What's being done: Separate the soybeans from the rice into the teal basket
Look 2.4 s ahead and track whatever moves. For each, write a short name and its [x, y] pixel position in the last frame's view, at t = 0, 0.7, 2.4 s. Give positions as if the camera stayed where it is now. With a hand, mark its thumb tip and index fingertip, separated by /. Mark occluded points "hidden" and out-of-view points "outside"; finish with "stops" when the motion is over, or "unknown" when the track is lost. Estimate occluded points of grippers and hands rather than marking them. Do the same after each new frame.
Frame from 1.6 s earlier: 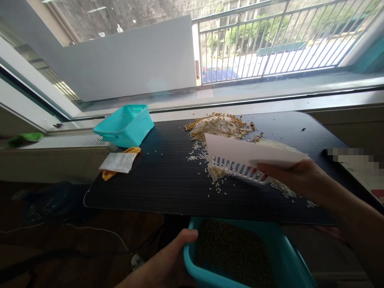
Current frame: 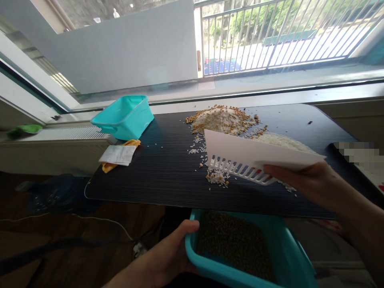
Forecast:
white slotted plastic scraper: [253, 157] [234, 156] hidden
right hand: [263, 169]/[258, 162] [245, 164]/[244, 161] unknown

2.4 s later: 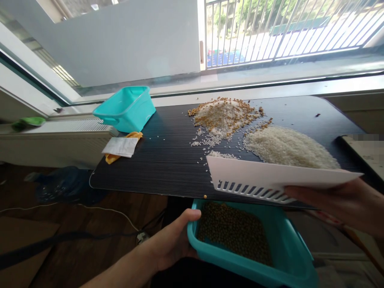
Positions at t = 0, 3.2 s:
teal basket with soybeans: [247, 240] [236, 228]

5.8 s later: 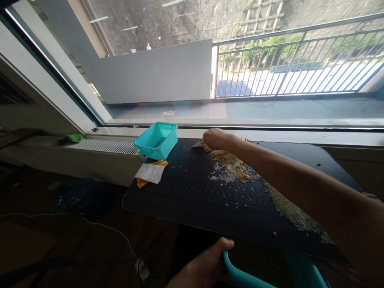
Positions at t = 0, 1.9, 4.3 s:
white slotted plastic scraper: [200, 144] [210, 177] hidden
teal basket with soybeans: [273, 268] [226, 257] [219, 261]
left hand: [227, 237]/[238, 251] [193, 229]/[203, 238] [187, 228]/[196, 237]
right hand: [204, 149]/[203, 142] [228, 175]/[224, 179] unknown

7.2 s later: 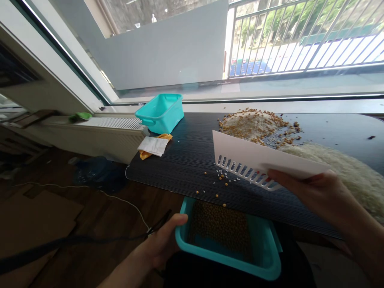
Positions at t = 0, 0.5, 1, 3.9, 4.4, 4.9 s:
white slotted plastic scraper: [261, 162] [253, 170] [244, 179] [206, 99] [206, 115] [201, 127]
teal basket with soybeans: [228, 234] [225, 234] [224, 234] hidden hidden [229, 224]

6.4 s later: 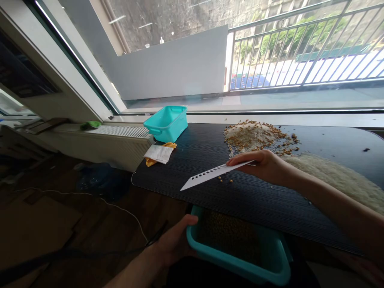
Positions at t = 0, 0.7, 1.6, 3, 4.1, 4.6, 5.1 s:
white slotted plastic scraper: [213, 173] hidden [276, 196] [270, 171] hidden [261, 167] [265, 212]

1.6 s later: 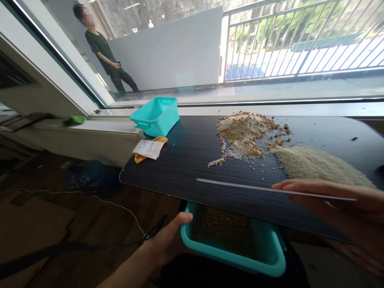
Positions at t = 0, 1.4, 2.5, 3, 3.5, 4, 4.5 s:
white slotted plastic scraper: [267, 189] [262, 163] hidden [253, 160] [256, 205] [279, 161] [263, 154]
teal basket with soybeans: [232, 237] [231, 236] [225, 234] [225, 234] [225, 233] [234, 242] [234, 241]
right hand: [295, 198]/[282, 187] [286, 170]/[281, 168] unknown

